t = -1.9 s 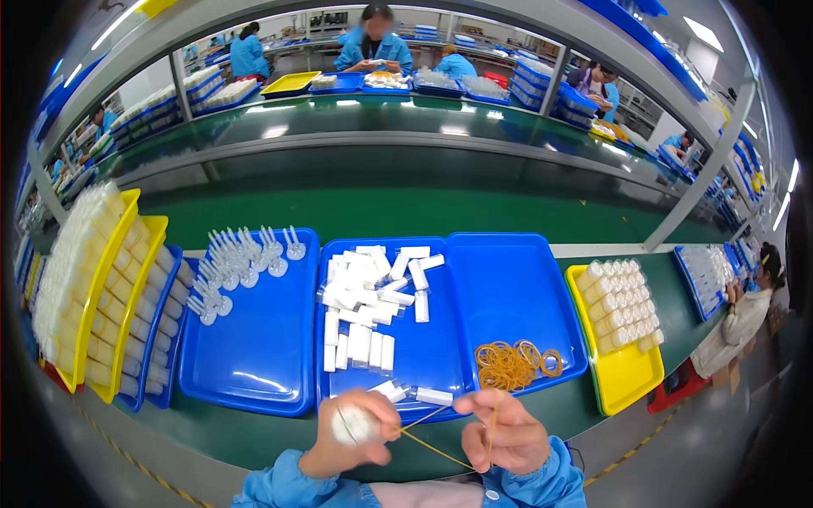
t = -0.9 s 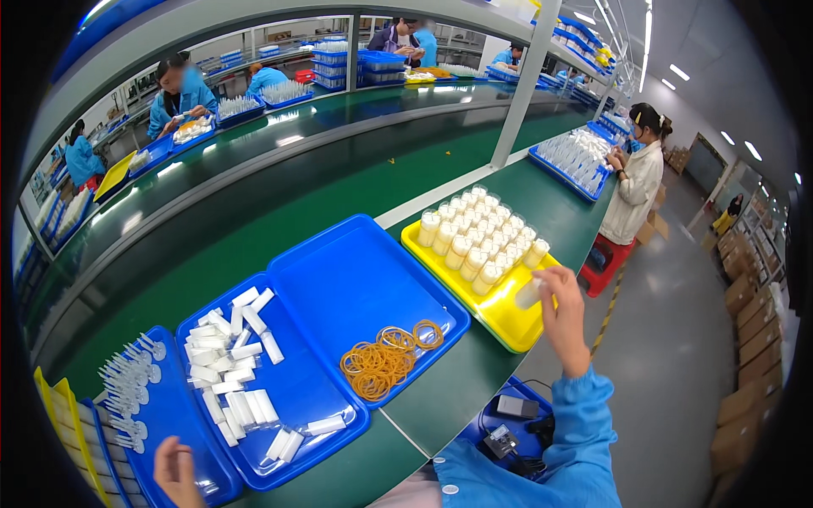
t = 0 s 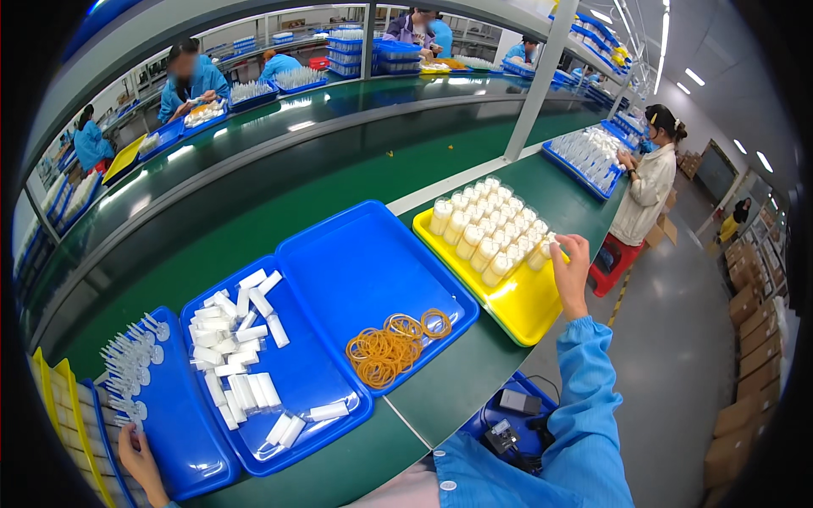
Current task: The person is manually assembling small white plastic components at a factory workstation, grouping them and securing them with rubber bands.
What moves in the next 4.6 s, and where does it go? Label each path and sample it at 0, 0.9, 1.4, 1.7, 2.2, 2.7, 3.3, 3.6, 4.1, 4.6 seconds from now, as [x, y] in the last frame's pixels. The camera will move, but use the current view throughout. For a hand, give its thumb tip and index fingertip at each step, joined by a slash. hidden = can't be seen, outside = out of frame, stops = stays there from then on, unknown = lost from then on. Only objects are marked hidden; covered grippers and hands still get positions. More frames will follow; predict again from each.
bundle of white plastic components: [541, 254] [521, 268] stops
clear pronged plastic base: [137, 428] [197, 460] [312, 468] [310, 469] [314, 473] [256, 469] [272, 481] [288, 476] stops
white component in clear sleeve: [329, 411] [324, 400] [321, 393] [321, 397] [319, 428] [239, 444] [275, 456] [292, 452] [295, 456] hidden
white component in clear sleeve: [292, 432] [292, 432] [292, 432] [292, 432] [292, 432] [291, 434] [306, 373] [302, 390] [300, 412] [295, 446]
left hand: [137, 437]/[129, 427] [196, 465]/[189, 459] [308, 472]/[305, 460] [305, 472]/[305, 461] [313, 475]/[307, 462] [255, 474]/[242, 467] [266, 480]/[264, 472] [284, 475]/[285, 468] [291, 479]/[288, 469] [287, 473]/[271, 456]
right hand: [556, 246]/[559, 239] [334, 411]/[308, 397] [328, 375]/[321, 361] [327, 377]/[319, 366] [326, 413]/[315, 394] [308, 425]/[293, 409] [311, 356]/[304, 356] [295, 363]/[291, 360] [288, 387]/[284, 381] [281, 432]/[270, 418]

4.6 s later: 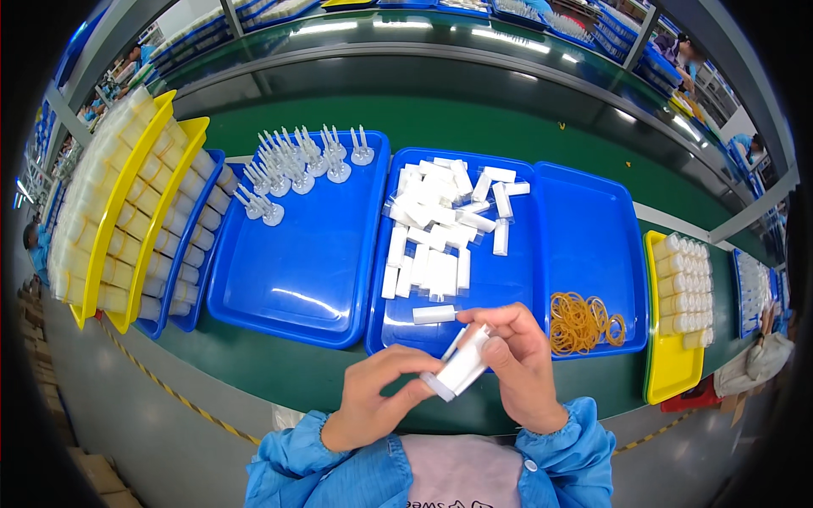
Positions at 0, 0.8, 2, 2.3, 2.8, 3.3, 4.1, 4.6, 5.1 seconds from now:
clear pronged plastic base: [438, 386] [395, 369] [451, 394] [449, 394] [449, 394] [369, 333] [454, 374] [459, 368] [472, 382]
white component in clear sleeve: [462, 359] [422, 345] hidden hidden hidden hidden hidden hidden hidden
white component in clear sleeve: [434, 314] [519, 261] [504, 331] [513, 347] [476, 370] [382, 294] [478, 348] [487, 345] hidden
white component in clear sleeve: [464, 268] [464, 268] [464, 268] [464, 268] [464, 268] [472, 267] [493, 287] [475, 324] hidden
left hand: [428, 380]/[431, 356] [386, 363]/[398, 357] [427, 402]/[464, 395] [429, 397]/[459, 392] [436, 388]/[433, 375] [362, 336]/[357, 317] [434, 386]/[463, 372] [440, 383]/[465, 372] [481, 416]/[484, 338]
right hand: [482, 344]/[475, 321] [549, 265]/[534, 258] [525, 299]/[518, 294] [530, 317]/[526, 305] [497, 340]/[495, 324] [500, 295]/[481, 286] [507, 263]/[502, 246] [482, 299]/[480, 279] [474, 395]/[466, 364]

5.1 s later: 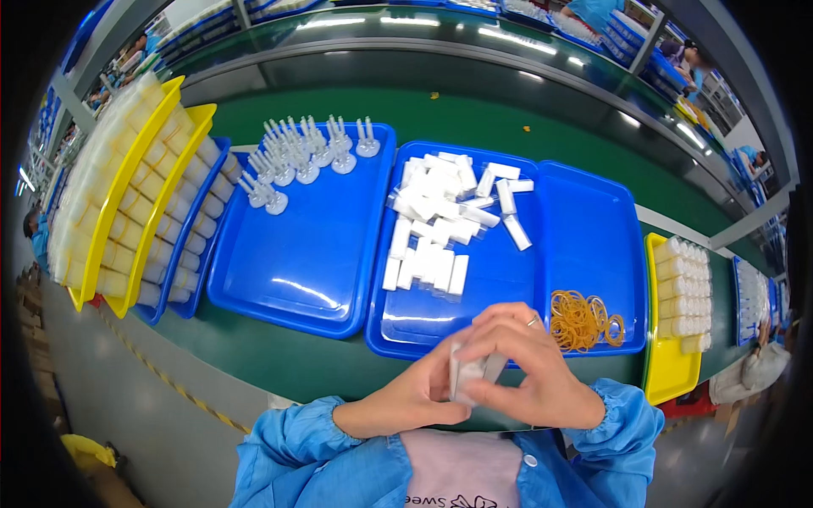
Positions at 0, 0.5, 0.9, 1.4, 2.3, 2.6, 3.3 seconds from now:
clear pronged plastic base: [470, 375] [414, 351] [401, 349] [398, 349] [476, 365] [486, 362] [426, 330]
orange rubber band: hidden hidden hidden [588, 288] [596, 284] [519, 334] [484, 351]
left hand: [478, 409]/[483, 331] [447, 369]/[456, 324] [435, 367]/[441, 314] [428, 362]/[434, 321] [509, 401]/[511, 321] [520, 393]/[518, 325] [460, 363]/[455, 331]
right hand: [472, 387]/[465, 355] [571, 292]/[577, 290] [580, 287]/[584, 290] [595, 279]/[597, 276] [610, 267]/[606, 252] [535, 346]/[527, 326] [508, 393]/[513, 374]

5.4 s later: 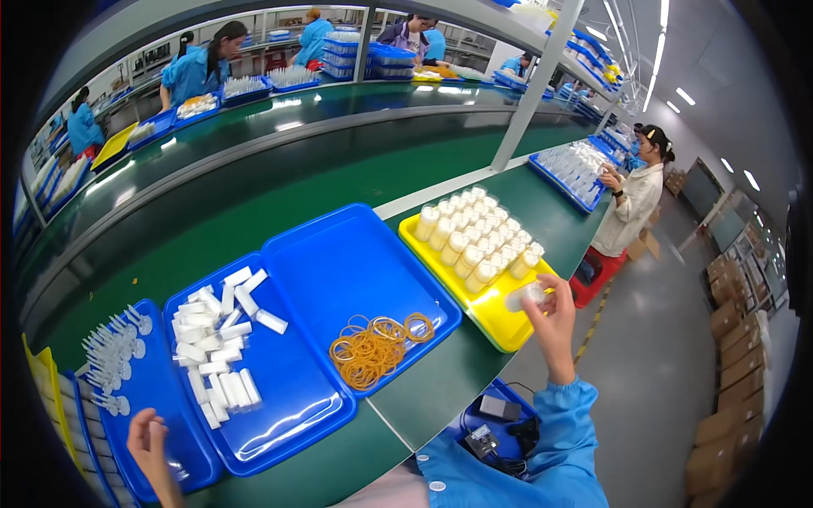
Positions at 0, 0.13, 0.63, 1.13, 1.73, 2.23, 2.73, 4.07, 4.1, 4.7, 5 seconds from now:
clear pronged plastic base: [527, 297] [536, 289] [522, 270] [512, 270] stops
clear pronged plastic base: [121, 405] [121, 405] [105, 405] [155, 455] [177, 490] [261, 484] [274, 483] [195, 490] [196, 490] [213, 494] [242, 487]
white component in clear sleeve: [271, 321] [271, 321] [271, 321] [271, 321] [276, 353] [286, 406] [289, 461] [196, 461] [197, 460] [217, 465] [259, 456]
white component in clear sleeve: hidden hidden hidden hidden [215, 396] [215, 396] [215, 396] [251, 398] [253, 397] [241, 403] [230, 404]
left hand: [152, 421]/[152, 414] [134, 415]/[122, 399] [105, 404]/[97, 395] [167, 461]/[153, 457] [206, 497]/[193, 491] [281, 483]/[275, 473] [294, 483]/[281, 471] [219, 493]/[203, 487] [220, 493]/[203, 487] [238, 495]/[220, 489] [266, 485]/[261, 480]
right hand: [526, 301]/[540, 277] [534, 290]/[546, 269] [529, 269]/[543, 251] [336, 345]/[320, 313] [288, 360]/[268, 339] [288, 386]/[287, 362] [291, 442]/[283, 421] [283, 429]/[256, 420] [284, 431]/[257, 423] [248, 403]/[233, 392] [236, 371]/[232, 363]

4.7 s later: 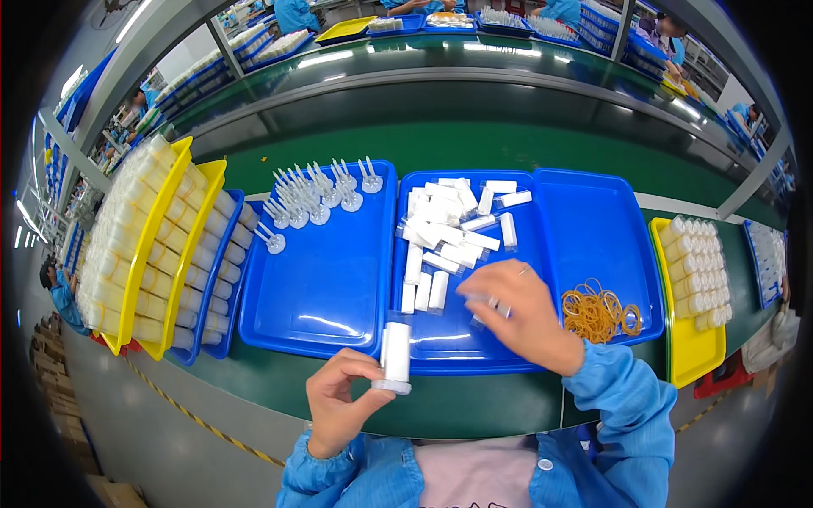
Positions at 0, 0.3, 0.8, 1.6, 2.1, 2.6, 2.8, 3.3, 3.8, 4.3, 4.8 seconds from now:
clear pronged plastic base: [391, 385] [436, 391] [444, 388] [432, 375] [443, 378] [445, 371] [442, 372] [402, 335] [438, 369] [454, 381] [464, 382]
white component in clear sleeve: [398, 352] [458, 363] [465, 361] hidden hidden hidden hidden hidden hidden hidden hidden
white component in clear sleeve: [483, 305] [483, 301] [478, 314] [435, 337] [438, 339] [441, 330] [443, 333] [403, 300] [460, 334] [478, 349] [485, 360]
white component in clear sleeve: [456, 288] [456, 288] [456, 288] [456, 288] [456, 288] [456, 288] [456, 288] [482, 281] [512, 272] [500, 286] [500, 320]
left hand: [393, 390]/[379, 376] [436, 394]/[440, 388] [435, 394]/[452, 385] [430, 375]/[417, 365] [439, 380]/[425, 370] [443, 375]/[429, 363] [439, 375]/[428, 364] [403, 343]/[391, 328] [433, 366]/[434, 360] [448, 380]/[457, 370] [442, 394]/[467, 380]
right hand: [475, 307]/[468, 290] [501, 272]/[492, 263] [490, 287]/[480, 276] [448, 394]/[460, 290] [446, 386]/[452, 295] [446, 389]/[449, 282] [446, 380]/[453, 287] [484, 322]/[474, 311] [527, 244]/[513, 231] [502, 277]/[500, 224] [512, 294]/[498, 267]

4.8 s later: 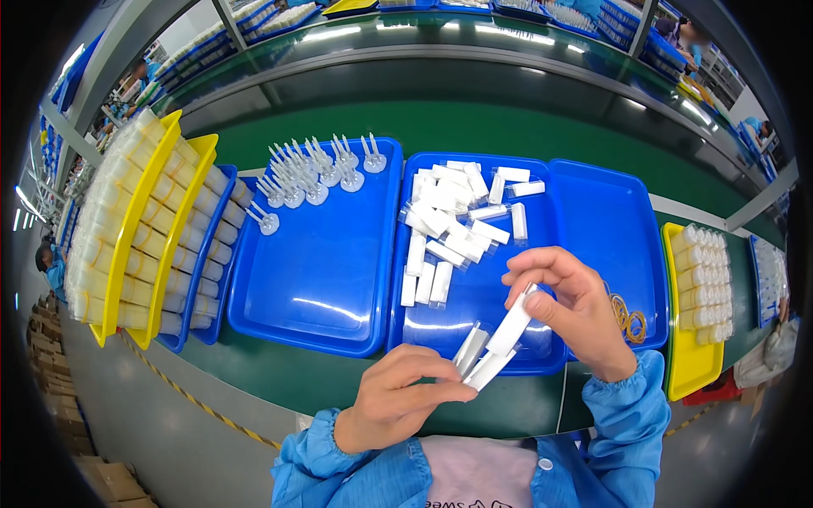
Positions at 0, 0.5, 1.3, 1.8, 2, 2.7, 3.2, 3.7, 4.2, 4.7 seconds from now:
clear pronged plastic base: [465, 387] [460, 384] [451, 377] [466, 384] [462, 394] [466, 422] [468, 419] [488, 422] [449, 385] [500, 391]
white component in clear sleeve: [511, 326] [486, 361] [474, 350] [495, 355] [492, 373] [498, 399] hidden hidden hidden hidden
white component in clear sleeve: [528, 304] [528, 304] [521, 278] [508, 296] [513, 306] [515, 347] [505, 379] hidden hidden hidden
orange rubber band: hidden hidden hidden hidden hidden hidden hidden hidden [599, 290] [514, 371]
left hand: [440, 397]/[469, 387] [457, 382]/[453, 355] [442, 377]/[453, 368] [457, 381]/[468, 368] [456, 389]/[463, 378] [445, 424]/[471, 421] [446, 429]/[476, 423] [489, 454]/[506, 372] [457, 372]/[483, 350] [527, 414]/[528, 354]
right hand: [525, 298]/[512, 266] [501, 339]/[497, 322] [526, 274]/[523, 256] [524, 284]/[508, 254] [524, 288]/[503, 266] [530, 319]/[522, 318] [515, 359]/[511, 348] [504, 435]/[494, 411] [602, 281]/[605, 280] [527, 372]/[524, 361]

